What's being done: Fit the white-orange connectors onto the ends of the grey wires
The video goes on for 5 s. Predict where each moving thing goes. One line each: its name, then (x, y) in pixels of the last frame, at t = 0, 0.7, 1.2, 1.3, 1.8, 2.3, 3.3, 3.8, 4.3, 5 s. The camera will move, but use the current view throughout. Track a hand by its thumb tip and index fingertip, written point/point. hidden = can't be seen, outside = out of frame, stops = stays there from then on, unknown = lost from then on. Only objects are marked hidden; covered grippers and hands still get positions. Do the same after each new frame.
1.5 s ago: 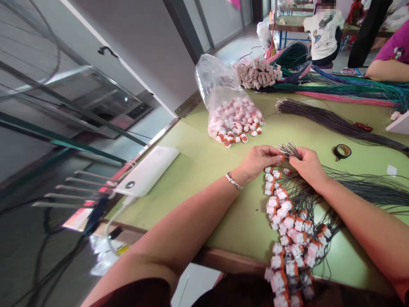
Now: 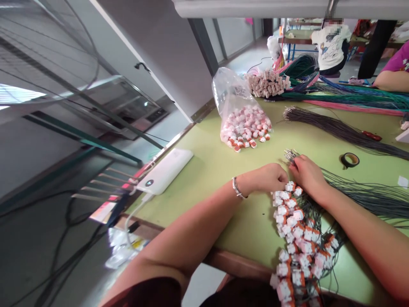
white-orange connector: hidden (268, 143) (285, 159) (285, 159) (284, 162) (285, 165) (285, 169) hidden hidden hidden
white-orange connector: hidden hidden hidden hidden hidden hidden hidden hidden (261, 143) (284, 160)
left hand: (281, 187)/(279, 193) (268, 149)/(271, 145) (284, 161)/(287, 157) (285, 161)/(288, 158) (285, 158)/(282, 160) (287, 161)/(285, 163) (291, 169)/(287, 171) (257, 146)/(260, 149) (264, 149)/(267, 150) (283, 158)/(287, 158)

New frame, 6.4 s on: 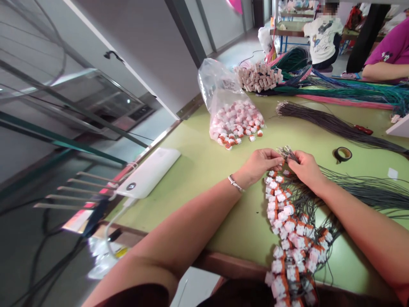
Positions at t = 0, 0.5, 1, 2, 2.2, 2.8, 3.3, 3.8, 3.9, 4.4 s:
white-orange connector: hidden hidden hidden hidden hidden hidden hidden (260, 141) (268, 149) (278, 154)
left hand: (286, 160)/(282, 160) (287, 160)/(282, 160) (285, 159)/(282, 158) (284, 158)/(281, 159) (284, 158)/(280, 158) (287, 161)/(283, 161) (268, 149)/(267, 149) (261, 144)/(262, 141) (267, 146)/(268, 143) (275, 155)/(278, 151)
right hand: (287, 160)/(288, 164) (286, 160)/(287, 163) (286, 161)/(286, 164) (289, 162)/(289, 164) (289, 161)/(290, 163) (286, 164)/(287, 165) (290, 155)/(291, 156) (290, 159)/(292, 162) (289, 159)/(291, 162) (288, 156)/(287, 162)

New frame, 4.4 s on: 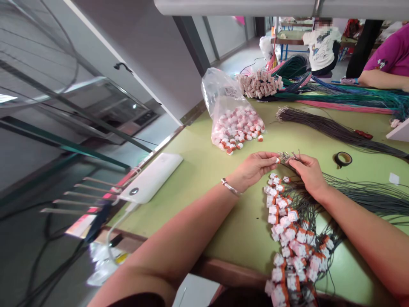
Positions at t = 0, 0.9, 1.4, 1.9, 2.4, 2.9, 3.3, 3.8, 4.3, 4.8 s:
white-orange connector: (279, 159) (281, 164) (282, 163) (284, 165) (284, 166) (278, 173) hidden hidden hidden hidden
white-orange connector: (260, 137) (260, 137) (260, 137) (260, 137) (260, 137) (260, 137) (263, 138) (278, 159) (279, 167) (279, 163)
left hand: (276, 161)/(279, 157) (280, 162)/(282, 160) (283, 164)/(283, 162) (285, 166)/(283, 164) (284, 165)/(282, 164) (276, 172)/(278, 172) (266, 140)/(265, 139) (281, 157)/(278, 161) (283, 163)/(281, 164) (277, 161)/(281, 159)
right hand: (289, 162)/(287, 167) (289, 167)/(293, 172) (291, 169)/(294, 174) (287, 169)/(288, 170) (287, 169)/(285, 168) (288, 160)/(288, 164) (291, 163)/(291, 166) stops

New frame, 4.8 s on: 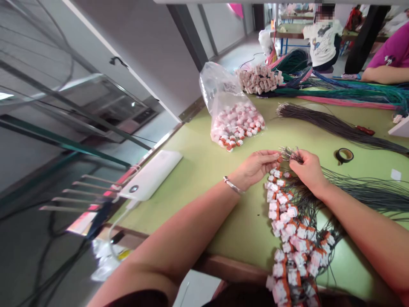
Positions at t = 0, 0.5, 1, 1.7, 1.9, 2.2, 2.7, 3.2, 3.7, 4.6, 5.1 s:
white-orange connector: hidden hidden hidden hidden hidden hidden hidden hidden (256, 140) (281, 161) (284, 161)
left hand: (278, 157)/(282, 155) (282, 159)/(280, 158) (283, 157)/(280, 161) (284, 157)/(281, 161) (281, 156)/(281, 160) (286, 157)/(282, 161) (286, 157)/(282, 162) (263, 151)/(264, 150) (257, 143)/(260, 141) (280, 160)/(281, 156) (287, 165)/(287, 163)

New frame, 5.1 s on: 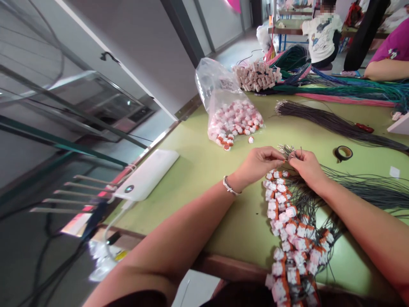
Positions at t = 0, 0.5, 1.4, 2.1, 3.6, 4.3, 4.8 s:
white-orange connector: (283, 159) (283, 160) (285, 162) (273, 164) hidden hidden hidden
white-orange connector: (251, 139) (251, 139) (251, 139) (251, 140) (282, 162) stops
left hand: (286, 163)/(286, 161) (285, 161)/(283, 158) (287, 162)/(285, 160) (258, 140)/(258, 136) (284, 160)/(281, 159) stops

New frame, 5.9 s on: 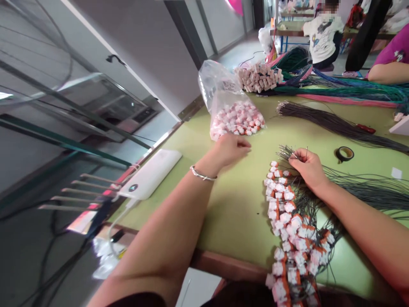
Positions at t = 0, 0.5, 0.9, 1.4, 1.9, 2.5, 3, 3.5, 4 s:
white-orange connector: (247, 148) (280, 158) (281, 161) (279, 158) (281, 159) (286, 161) (284, 160) (286, 165) (274, 162)
left hand: (251, 152)/(251, 150) (276, 158)/(278, 153) (281, 159)/(282, 154) (281, 158)/(284, 154) (284, 162)/(284, 156) (287, 165)/(292, 162) (287, 162)/(285, 157) (290, 165)/(287, 163) (254, 146)/(253, 146)
right hand: (289, 160)/(293, 163) (288, 162)/(290, 166) (286, 164)/(288, 169) (288, 161)/(290, 166) (291, 160)/(292, 166) (290, 164)/(291, 166) (291, 162)/(292, 164) (290, 165)/(291, 166) (293, 155)/(292, 152)

